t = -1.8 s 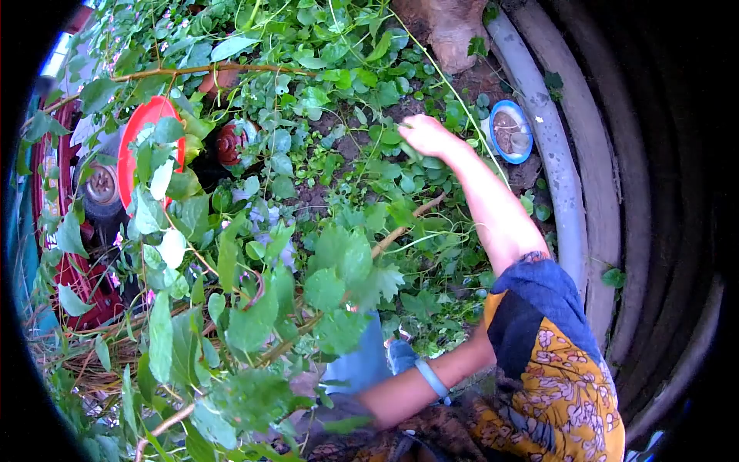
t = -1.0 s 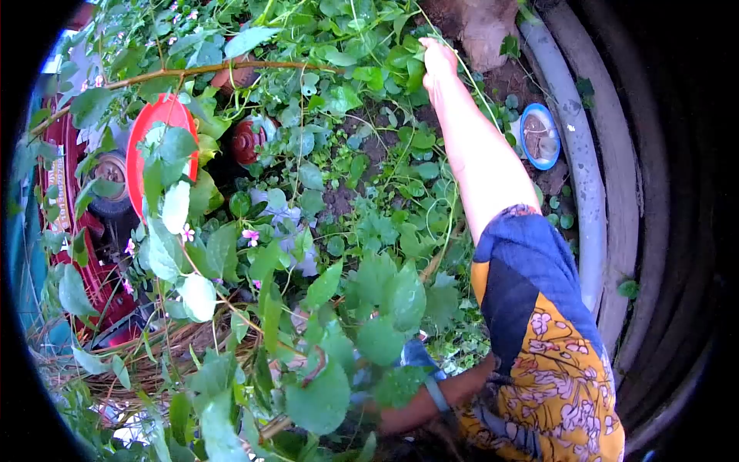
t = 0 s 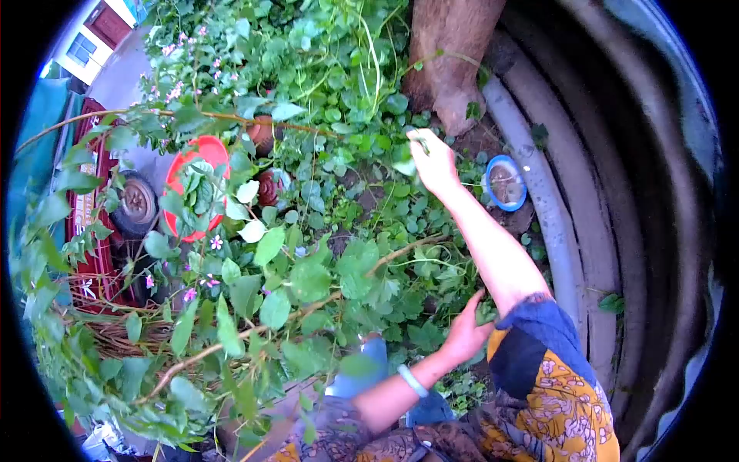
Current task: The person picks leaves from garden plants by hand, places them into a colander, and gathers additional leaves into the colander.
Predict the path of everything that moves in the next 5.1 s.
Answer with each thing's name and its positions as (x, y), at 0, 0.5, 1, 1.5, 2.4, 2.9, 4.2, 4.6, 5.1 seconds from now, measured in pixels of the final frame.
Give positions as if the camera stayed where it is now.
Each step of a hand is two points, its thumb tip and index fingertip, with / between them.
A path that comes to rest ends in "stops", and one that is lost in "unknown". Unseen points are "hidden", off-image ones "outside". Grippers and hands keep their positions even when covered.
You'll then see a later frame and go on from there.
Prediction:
bunch of green leaves: (487, 312) (479, 375) (504, 409) (475, 441) (501, 451) outside outside outside (175, 448)
left hand: (494, 320)/(480, 289) (473, 368)/(479, 356) (503, 401)/(508, 387) (476, 422)/(486, 410) (506, 441)/(516, 429) outside/(460, 461) outside outside/(238, 459) (173, 444)/(177, 442)
right hand: (415, 145)/(412, 134) (502, 351)/(497, 346) (521, 393)/(513, 380) (503, 434)/(511, 417) (537, 446)/(523, 412) (529, 444)/(495, 420) (513, 390)/(506, 387) (383, 440)/(384, 437) (296, 404)/(298, 396)

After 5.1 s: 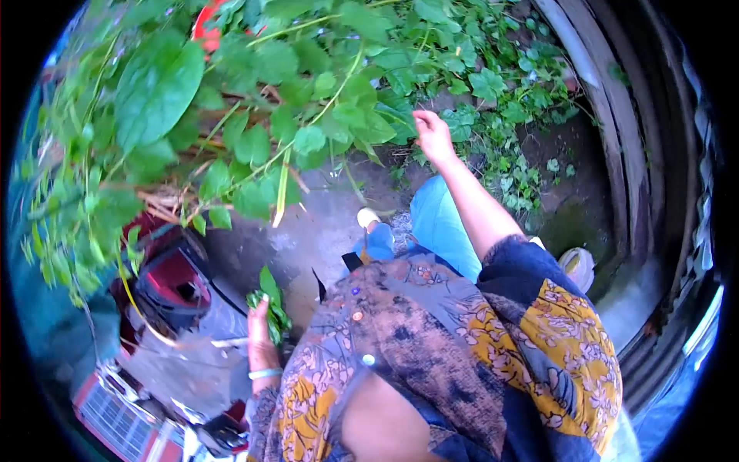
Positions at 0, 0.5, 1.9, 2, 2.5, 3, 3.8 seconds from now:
bunch of green leaves: (270, 305) (314, 286) (303, 263) (306, 261) (303, 263) (308, 259) (315, 250)
left hand: (267, 297)/(271, 294) (311, 282)/(314, 283) (302, 258)/(302, 261) (306, 258)/(307, 261) (302, 260)/(302, 262) (308, 253)/(306, 259) (314, 243)/(313, 249)
right hand: (417, 121)/(415, 116) (373, 110)/(375, 106) (397, 122)/(402, 135) (397, 125)/(397, 121) (416, 141)/(416, 139) (451, 192)/(452, 193) (368, 129)/(369, 131)

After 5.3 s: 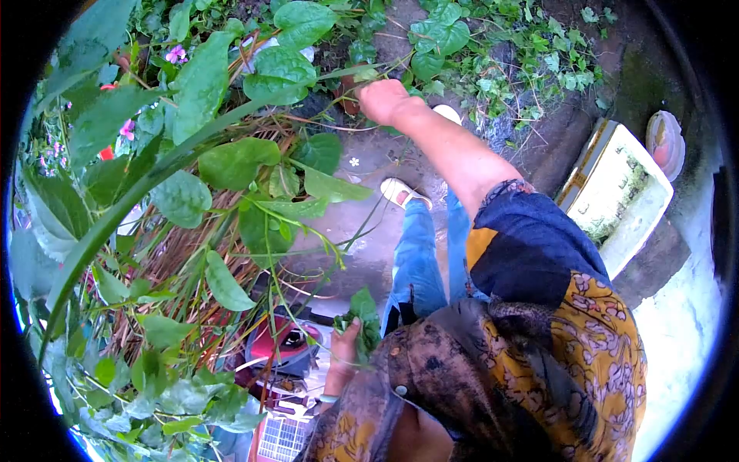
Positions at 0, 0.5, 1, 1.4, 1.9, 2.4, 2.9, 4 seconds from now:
bunch of green leaves: (363, 322) (384, 281) (384, 255) (383, 241) (402, 218) (400, 208) (399, 216) (405, 214)
left hand: (358, 319)/(362, 316) (383, 280)/(374, 260) (386, 262)/(383, 236) (385, 240)/(383, 219) (403, 206)/(404, 193) (401, 200)/(401, 186) (399, 214)/(399, 202) (405, 212)/(406, 204)
right hand: (368, 106)/(369, 103) (367, 92)/(371, 93) (423, 96)/(418, 98) (502, 141)/(495, 142) (409, 183)/(407, 181) (390, 183)/(379, 157) (385, 92)/(388, 90) (393, 92)/(400, 85)

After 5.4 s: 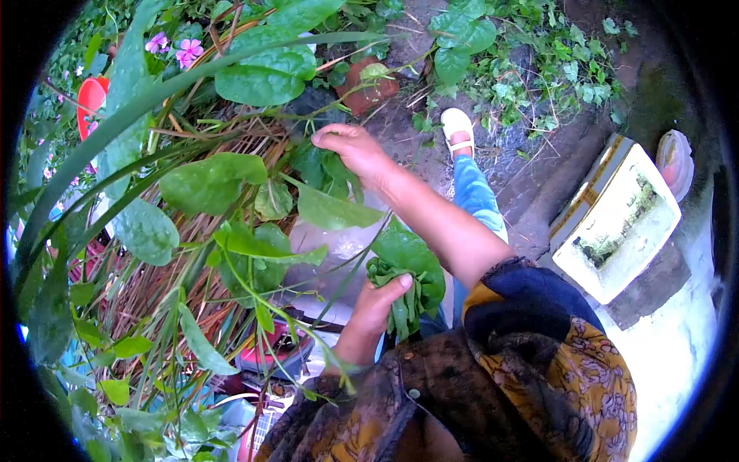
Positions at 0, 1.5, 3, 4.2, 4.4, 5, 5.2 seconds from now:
bunch of green leaves: (405, 277) (404, 208) (428, 187) (439, 184) (441, 186) (435, 194) (430, 195)
left hand: (407, 277)/(411, 259) (396, 198)/(410, 182) (433, 184)/(431, 175) (445, 177)/(442, 170) (444, 179)/(443, 171) (438, 191)/(438, 182) (435, 192)/(433, 184)
right hand: (315, 140)/(313, 143) (423, 180)/(421, 142) outside (473, 48)/(468, 48) (439, 79)/(434, 74) (442, 68)/(434, 61) (441, 64)/(430, 58)

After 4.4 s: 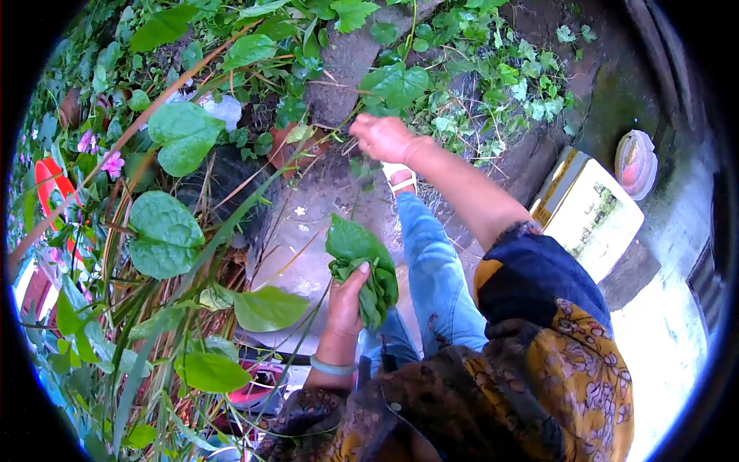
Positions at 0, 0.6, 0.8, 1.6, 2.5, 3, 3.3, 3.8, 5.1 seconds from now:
left hand: (366, 265)/(366, 252) (363, 272)/(364, 259) (360, 273)/(360, 261) (361, 279)/(363, 268) (366, 280)/(368, 268) (364, 278)/(366, 266) (363, 278)/(364, 267) (364, 274)/(367, 264) (374, 277)/(375, 268)
right hand: (364, 141)/(359, 135) (367, 127)/(359, 119) (366, 121)/(356, 115) (372, 110)/(381, 107) (365, 140)/(364, 137) (402, 141)/(397, 132) (460, 102)/(457, 109) (396, 84)/(405, 84) (371, 121)/(370, 115)

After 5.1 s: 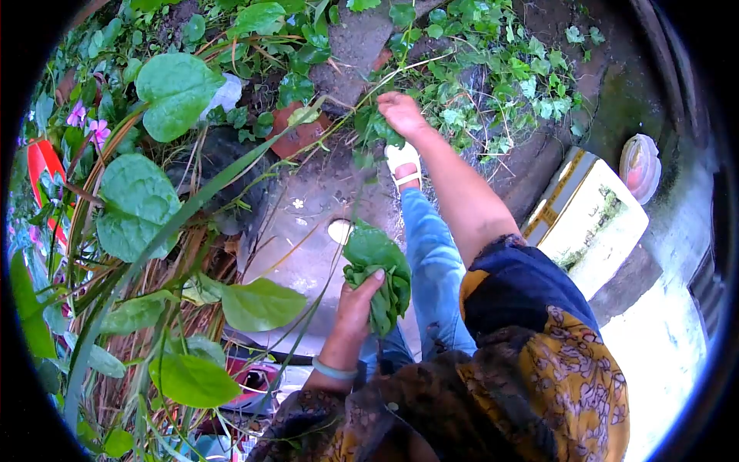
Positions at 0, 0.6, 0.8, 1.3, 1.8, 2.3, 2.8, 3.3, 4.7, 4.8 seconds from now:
bunch of green leaves: (378, 275) (375, 287) (374, 302) (355, 380) (356, 426) outside outside outside outside outside
left hand: (381, 273)/(382, 263) (379, 287)/(382, 272) (377, 303)/(382, 284) (355, 394)/(362, 358) (340, 430)/(370, 409) outside outside outside outside outside
right hand: (380, 107)/(378, 101) (394, 125)/(394, 126) (410, 133)/(409, 133) (480, 199)/(471, 200) (411, 451)/(404, 448) outside/(360, 461) outside outside unknown

